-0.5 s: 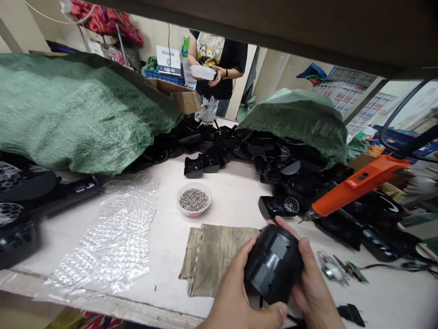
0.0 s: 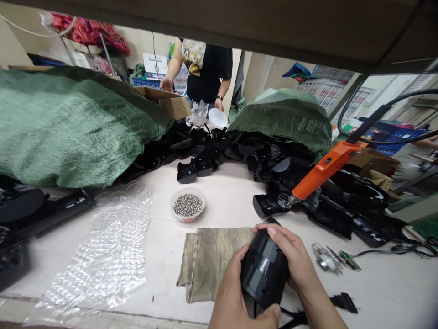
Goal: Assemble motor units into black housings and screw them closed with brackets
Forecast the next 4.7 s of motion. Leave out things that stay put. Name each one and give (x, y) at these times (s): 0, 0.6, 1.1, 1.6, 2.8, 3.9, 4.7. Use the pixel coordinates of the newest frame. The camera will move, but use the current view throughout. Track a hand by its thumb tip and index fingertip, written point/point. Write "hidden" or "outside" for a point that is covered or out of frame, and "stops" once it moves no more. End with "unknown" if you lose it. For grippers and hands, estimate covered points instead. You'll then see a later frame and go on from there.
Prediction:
black cylindrical housing with power cord: (265, 269) (246, 266) (246, 265) (257, 267) (268, 275) (247, 256) (247, 256)
left hand: (270, 314)/(247, 248) (244, 274)/(249, 242) (225, 261)/(245, 252) (257, 299)/(243, 240) (272, 292)/(244, 239) (187, 200)/(187, 208) (218, 230)/(224, 229)
right hand: (268, 229)/(258, 230) (269, 232)/(257, 216) (276, 250)/(257, 236) (308, 275)/(268, 230) (290, 234)/(258, 239) (192, 198)/(195, 194) (257, 234)/(255, 240)

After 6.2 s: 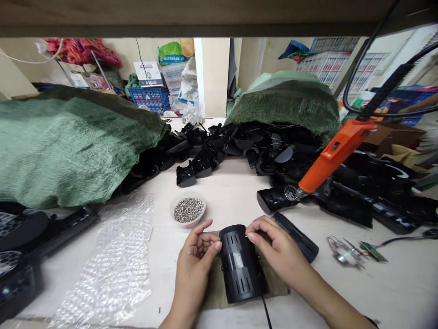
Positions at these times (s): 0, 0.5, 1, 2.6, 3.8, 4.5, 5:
black cylindrical housing with power cord: (242, 263) (241, 263) (244, 265) (246, 266) (238, 255) (244, 260) (247, 259)
left hand: (221, 240)/(211, 222) (221, 240)/(210, 221) (223, 241)/(211, 220) (184, 206)/(186, 210) unknown
right hand: (250, 232)/(247, 238) (247, 231)/(245, 233) (249, 228)/(246, 225) (188, 203)/(192, 199) (268, 282)/(259, 264) (283, 307)/(272, 273) (281, 283)/(274, 257)

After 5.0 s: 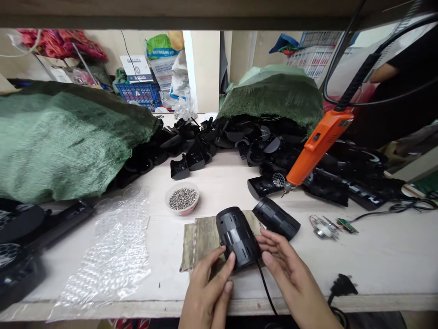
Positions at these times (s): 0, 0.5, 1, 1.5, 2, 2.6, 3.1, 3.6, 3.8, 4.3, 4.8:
black cylindrical housing with power cord: (238, 239) (240, 239) (244, 240) (249, 243) (236, 249) (234, 250) (240, 247) (240, 245) (243, 247) (238, 248) (235, 249)
orange electric screwdriver: (318, 147) (318, 147) (318, 147) (318, 147) (318, 147) (308, 160) (293, 225) (260, 215) (256, 212) (257, 202) (298, 203)
left hand: (226, 283)/(236, 259) (227, 265)/(234, 253) (241, 261)/(226, 233) (262, 266)/(223, 222) (239, 245)/(231, 225) (238, 245)/(226, 224) (243, 247)/(227, 217) (242, 245)/(230, 218) (245, 247)/(230, 221) (237, 240)/(227, 218) (235, 235)/(224, 220)
right hand: (266, 253)/(261, 234) (261, 249)/(258, 232) (257, 251)/(251, 236) unknown

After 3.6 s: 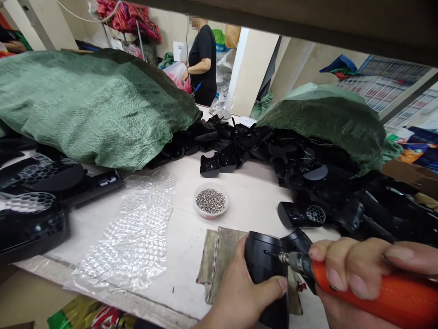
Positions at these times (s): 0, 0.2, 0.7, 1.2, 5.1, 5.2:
black cylindrical housing with power cord: (268, 276) (270, 279) (265, 276) (264, 275) hidden (216, 242)
orange electric screwdriver: (391, 294) (373, 283) (375, 266) outside outside outside
black U-shaped bracket: hidden hidden hidden hidden (273, 172) (268, 207)
left hand: (283, 285)/(264, 242) (285, 288)/(263, 245) (278, 276)/(259, 240) (275, 268)/(254, 240) unknown
right hand: (401, 264)/(358, 253) outside/(361, 263) outside/(362, 231) outside/(371, 260) (275, 183)/(276, 184) (280, 208)/(281, 216)

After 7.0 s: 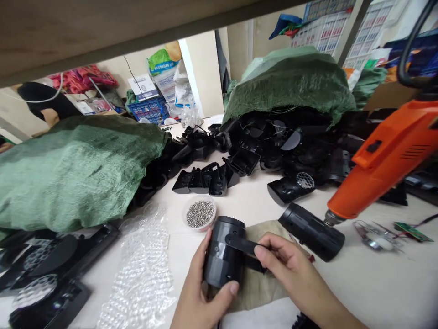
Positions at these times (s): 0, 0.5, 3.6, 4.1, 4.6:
black cylindrical housing with power cord: (225, 253) (219, 248) (205, 250) (205, 251) (222, 244)
orange electric screwdriver: (387, 160) (387, 160) (269, 229) (272, 198) (234, 135)
black U-shaped bracket: (249, 253) (234, 256) (219, 266) (221, 252) (239, 249)
small silver screw: hidden hidden (192, 253) (163, 245) hidden
left hand: (232, 276)/(212, 232) (235, 272)/(210, 230) (186, 245)/(186, 240) (198, 252)/(187, 231) (234, 265)/(215, 231)
right hand: (253, 244)/(261, 260) (250, 247)/(256, 261) (246, 246)/(210, 209) (209, 189)/(199, 176) (175, 171)/(181, 170)

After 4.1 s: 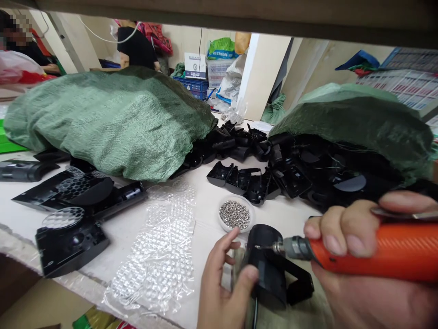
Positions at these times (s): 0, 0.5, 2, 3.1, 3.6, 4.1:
black cylindrical housing with power cord: (266, 265) (268, 261) (268, 263) (277, 259) stops
orange electric screwdriver: (397, 251) (369, 160) (387, 176) hidden hidden hidden
black U-shaped bracket: (293, 277) (294, 277) (296, 280) (331, 296) stops
small silver screw: (258, 247) hidden (277, 258) hidden hidden hidden
small silver screw: hidden hidden hidden hidden (319, 289) (330, 300)
left hand: (256, 262)/(237, 231) (282, 291)/(265, 243) (282, 298)/(266, 243) (310, 256)/(304, 273) (324, 279)/(314, 292) (329, 286)/(314, 302)
right hand: (429, 230)/(381, 200) (330, 177)/(309, 174) (338, 200)/(314, 193) unknown

